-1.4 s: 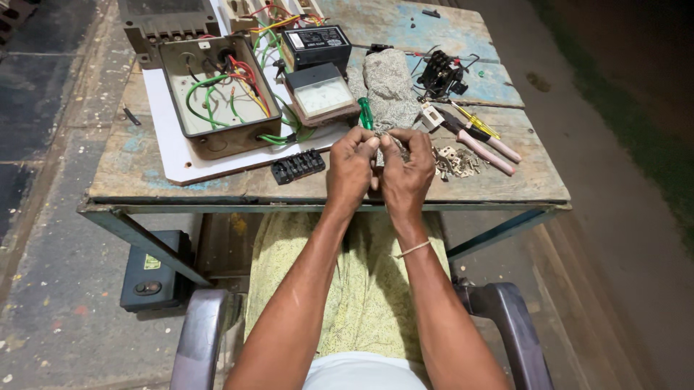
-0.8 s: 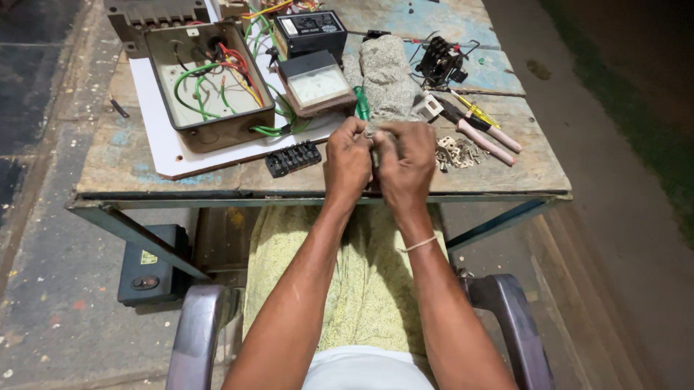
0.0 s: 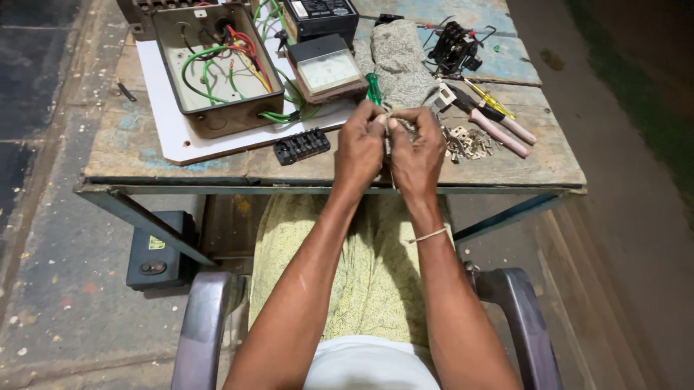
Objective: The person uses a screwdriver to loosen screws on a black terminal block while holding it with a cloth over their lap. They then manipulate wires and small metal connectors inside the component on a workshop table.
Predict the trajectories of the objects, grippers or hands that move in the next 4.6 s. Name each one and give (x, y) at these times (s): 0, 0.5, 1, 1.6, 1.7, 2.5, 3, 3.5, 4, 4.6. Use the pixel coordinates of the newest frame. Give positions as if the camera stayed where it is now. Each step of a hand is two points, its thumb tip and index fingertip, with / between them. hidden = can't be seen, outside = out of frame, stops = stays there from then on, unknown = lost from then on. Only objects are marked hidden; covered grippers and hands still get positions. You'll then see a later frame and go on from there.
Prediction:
black terminal block: (301, 146) (301, 146) (301, 146) (301, 146) (301, 146) (310, 144) (321, 137) (333, 148) (336, 149) (327, 142)
small brass connector: (387, 114) (399, 114) (393, 114) (374, 113) (366, 110) (361, 135) (366, 142) (355, 147) (357, 139) (391, 131)
left hand: (383, 111)/(386, 116) (394, 118)/(393, 128) (389, 116)/(387, 124) (364, 114)/(370, 115) (355, 115)/(361, 113) (310, 156)/(301, 122) (318, 160)/(314, 125) (347, 169)/(331, 132) (340, 174)/(335, 132) (327, 163)/(323, 129)
right hand: (395, 122)/(396, 117) (409, 112)/(413, 108) (397, 120)/(396, 119) (407, 91)/(411, 81) (388, 108)/(391, 90) (361, 131)/(354, 132) (374, 135)/(363, 133) (361, 144)/(362, 137) (360, 144)/(361, 137) (402, 124)/(397, 127)

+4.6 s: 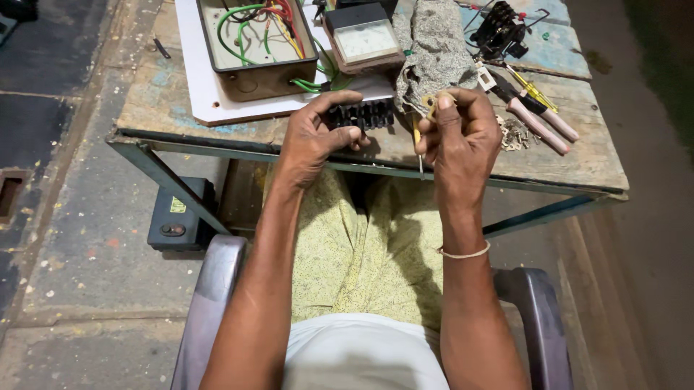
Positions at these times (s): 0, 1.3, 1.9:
small brass connector: (432, 104) (373, 122) (370, 123)
left hand: (360, 133)/(359, 98) (361, 139)/(364, 114) (366, 142)/(371, 110)
right hand: (445, 97)/(438, 101) (377, 124)/(379, 130) (384, 125)/(380, 121)

